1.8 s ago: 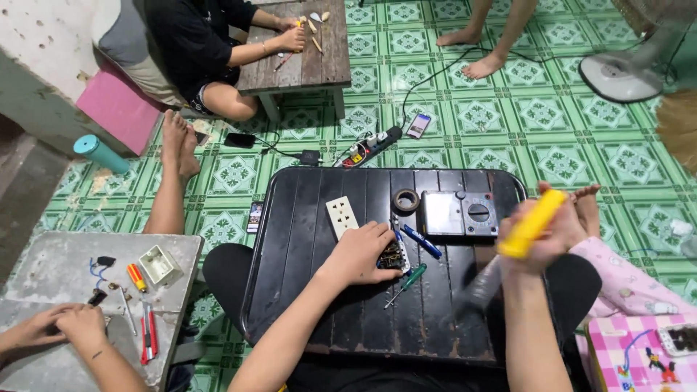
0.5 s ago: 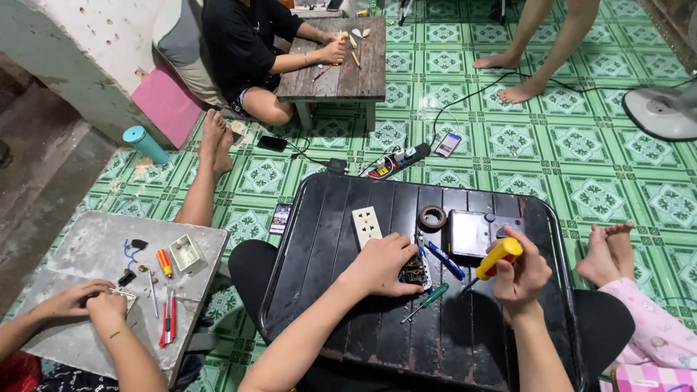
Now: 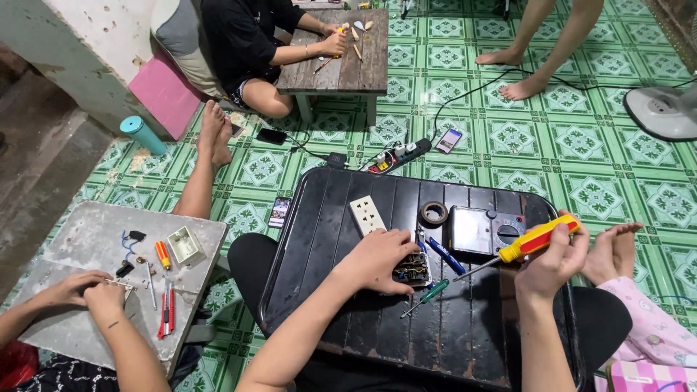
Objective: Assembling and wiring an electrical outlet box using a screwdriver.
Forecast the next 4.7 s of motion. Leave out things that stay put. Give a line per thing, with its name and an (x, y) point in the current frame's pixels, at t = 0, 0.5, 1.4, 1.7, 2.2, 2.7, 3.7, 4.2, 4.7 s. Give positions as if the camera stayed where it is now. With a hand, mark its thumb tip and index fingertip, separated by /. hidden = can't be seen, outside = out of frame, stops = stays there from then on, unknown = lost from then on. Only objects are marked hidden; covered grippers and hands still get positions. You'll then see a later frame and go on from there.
yellow and red screwdriver: (514, 252) (515, 249) (466, 245) (481, 244) (511, 243) (501, 226) (504, 228) (492, 257) (467, 267)
black socket base with blue wires: (408, 269) (413, 278) (396, 265) (401, 269) (397, 246) (379, 221) (402, 217) (397, 210) (376, 197)
white switch faceplate: (423, 269) (427, 279) (404, 270) (409, 275) (389, 273) stops
left hand: (409, 293)/(416, 247) (402, 291)/(421, 254) (392, 286)/(402, 247) (394, 287)/(410, 252) (409, 264)/(404, 237) (370, 196)/(397, 207) (408, 237)/(396, 193) (400, 222)/(390, 195) (370, 206)/(366, 194)
right hand: (564, 226)/(565, 210) (565, 223)/(561, 210) (489, 228)/(496, 212) (509, 226)/(518, 206) (560, 224)/(557, 214) (556, 219)/(538, 214) (548, 214)/(542, 213) (480, 225)/(488, 217) (449, 258)/(449, 226)

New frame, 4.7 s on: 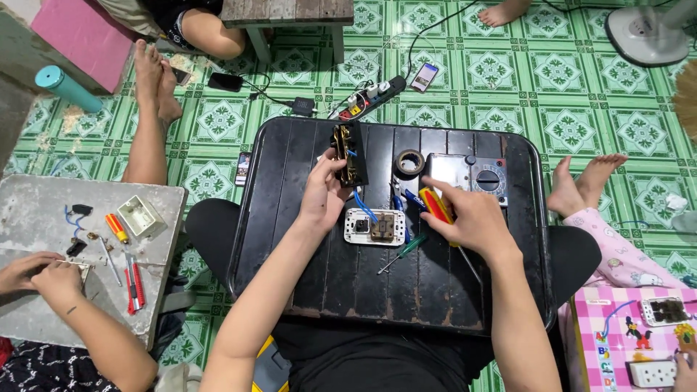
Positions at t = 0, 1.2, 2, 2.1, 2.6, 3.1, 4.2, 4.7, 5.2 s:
yellow and red screwdriver: (446, 224) (418, 230) (408, 225) (422, 230) (444, 250) stops
black socket base with blue wires: (348, 154) (344, 152) (363, 159) (376, 165) (420, 198) (459, 177) (452, 179) (455, 202) (470, 190)
cream three-outlet socket cover: (334, 170) (334, 170) (334, 170) (334, 170) (334, 170) (337, 180) (365, 188) (365, 209) (362, 197)
left hand: (342, 164)/(338, 150) (343, 161)/(331, 145) (360, 169)/(349, 144) (368, 177)/(355, 143) (399, 211)/(395, 158) (326, 183)/(351, 171) (394, 204)/(390, 157) (388, 228)/(402, 185) (384, 216)/(395, 176)
right hand: (429, 216)/(429, 182) (403, 234)/(405, 226) (412, 229)/(412, 222) (419, 214)/(417, 208) (442, 192)/(435, 180) (488, 179)/(474, 163) (465, 199)/(485, 151) (464, 228)/(474, 168) (479, 211)/(498, 158)

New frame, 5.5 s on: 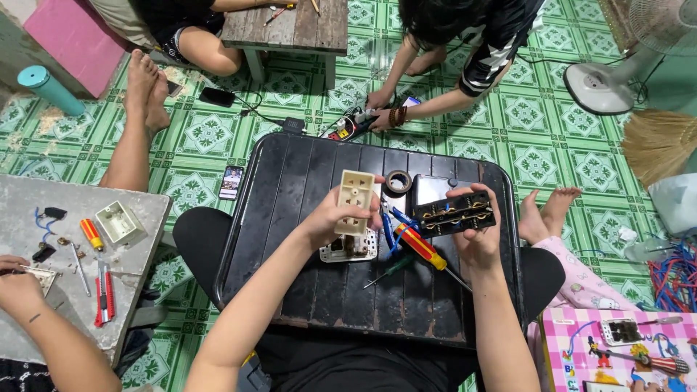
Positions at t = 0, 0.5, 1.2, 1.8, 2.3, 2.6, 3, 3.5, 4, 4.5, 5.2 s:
black socket base with blue wires: (454, 215) (441, 220) (434, 226) (450, 194) (427, 194) (432, 194) (451, 188) (440, 204) (421, 218) (408, 219) (428, 217)
cream three-outlet socket cover: (354, 203) (368, 211) (367, 217) (362, 197) (353, 194) (355, 200) (352, 191) (363, 200) (370, 201) (391, 218) (404, 230)
left hand: (367, 214)/(379, 178) (381, 238)/(394, 197) (375, 246)/(393, 209) (381, 211)/(373, 168) (373, 192)/(364, 167) (378, 197)/(373, 172) (349, 175)/(359, 154) (349, 189)/(368, 155) (359, 181)/(373, 161) (386, 206)/(396, 181) (404, 240)/(409, 208)
right hand: (464, 235)/(476, 184) (452, 244)/(461, 192) (454, 245)/(443, 194) (454, 212)/(477, 177) (431, 210)/(448, 181) (440, 205)/(450, 179) (460, 202)/(471, 175) (459, 205)/(455, 187) (441, 211)/(430, 196) (412, 217)/(419, 193) (401, 242)/(420, 194)

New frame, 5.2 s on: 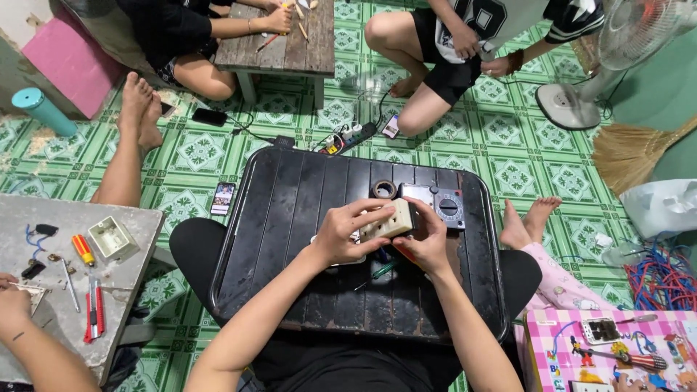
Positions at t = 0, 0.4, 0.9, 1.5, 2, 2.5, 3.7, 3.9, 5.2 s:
black socket base with blue wires: (413, 219) (426, 229) (425, 228) (427, 230) (405, 221) (413, 230) (416, 233) (416, 235) (390, 235)
cream three-outlet socket cover: (387, 220) (396, 229) (397, 228) (395, 229) (370, 211) (385, 230) (386, 232) (387, 235) (357, 247)
left hand: (391, 239)/(394, 209) (397, 242)/(403, 220) (399, 238)/(401, 219) (394, 239)/(400, 220) (370, 233)/(368, 196) (389, 245)/(398, 223) (391, 246)/(402, 226) (392, 246)/(402, 230) (389, 244)/(369, 239)
right hand: (388, 243)/(405, 198) (396, 255)/(414, 209) (400, 252)/(420, 209) (396, 255)/(417, 210) (399, 247)/(418, 202) (387, 251)/(405, 207) (387, 257)/(405, 215) (386, 262)/(404, 216) (385, 256)/(400, 211)

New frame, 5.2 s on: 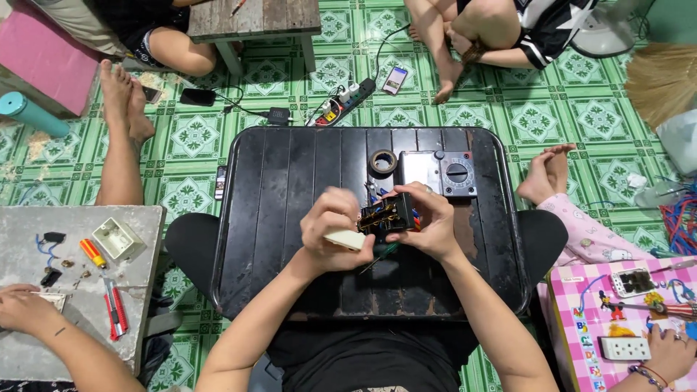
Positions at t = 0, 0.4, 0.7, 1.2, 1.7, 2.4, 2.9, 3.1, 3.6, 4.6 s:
black socket base with blue wires: (387, 216) (391, 210) (391, 197) (391, 199) (388, 191) (391, 193) (396, 193) (398, 191) (396, 203) (402, 225)
cream three-outlet socket cover: (344, 238) (342, 226) (355, 226) (356, 224) (352, 219) (353, 217) (368, 215) (381, 216) stops
left hand: (380, 231)/(357, 228) (374, 214)/(362, 206) (390, 222)/(380, 212) (386, 222)/(379, 210) (383, 217)/(372, 205) (384, 218)/(347, 202) (381, 231)/(360, 201) (381, 220)/(385, 199) stops
right hand: (383, 238)/(396, 188) (378, 230)/(402, 193) (387, 218)/(403, 203) (389, 215)/(400, 205) (395, 209)/(397, 201) (389, 206)/(404, 193) (390, 204)/(405, 190) (388, 209)/(405, 193) (382, 216)/(400, 199) (380, 224)/(397, 204)

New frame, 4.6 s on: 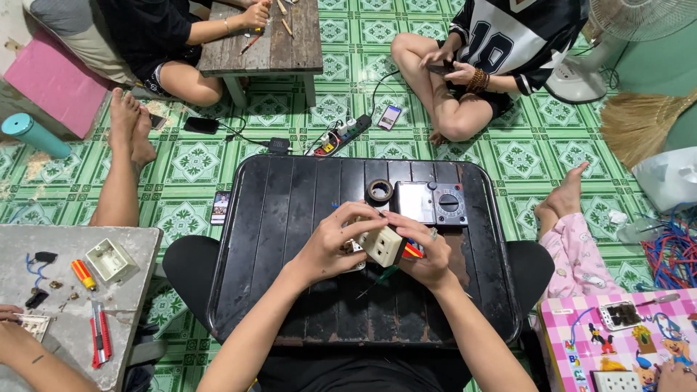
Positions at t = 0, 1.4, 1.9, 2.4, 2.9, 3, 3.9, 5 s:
cream three-outlet socket cover: (380, 243) (379, 248) (379, 247) (381, 251) (386, 232) stops
left hand: (376, 246)/(387, 226) (383, 258)/(386, 230) (383, 258)/(387, 229) (382, 256)/(391, 234) (373, 250)/(379, 210) (371, 249)/(377, 209) (375, 249)/(375, 211) (376, 247)/(377, 215)
right hand: (379, 248)/(395, 229) (376, 250)/(396, 231) (376, 251)/(397, 231) (378, 254)/(396, 235) (384, 255)/(413, 219) (385, 256)/(414, 218) (395, 254)/(424, 216) (389, 259)/(419, 219)

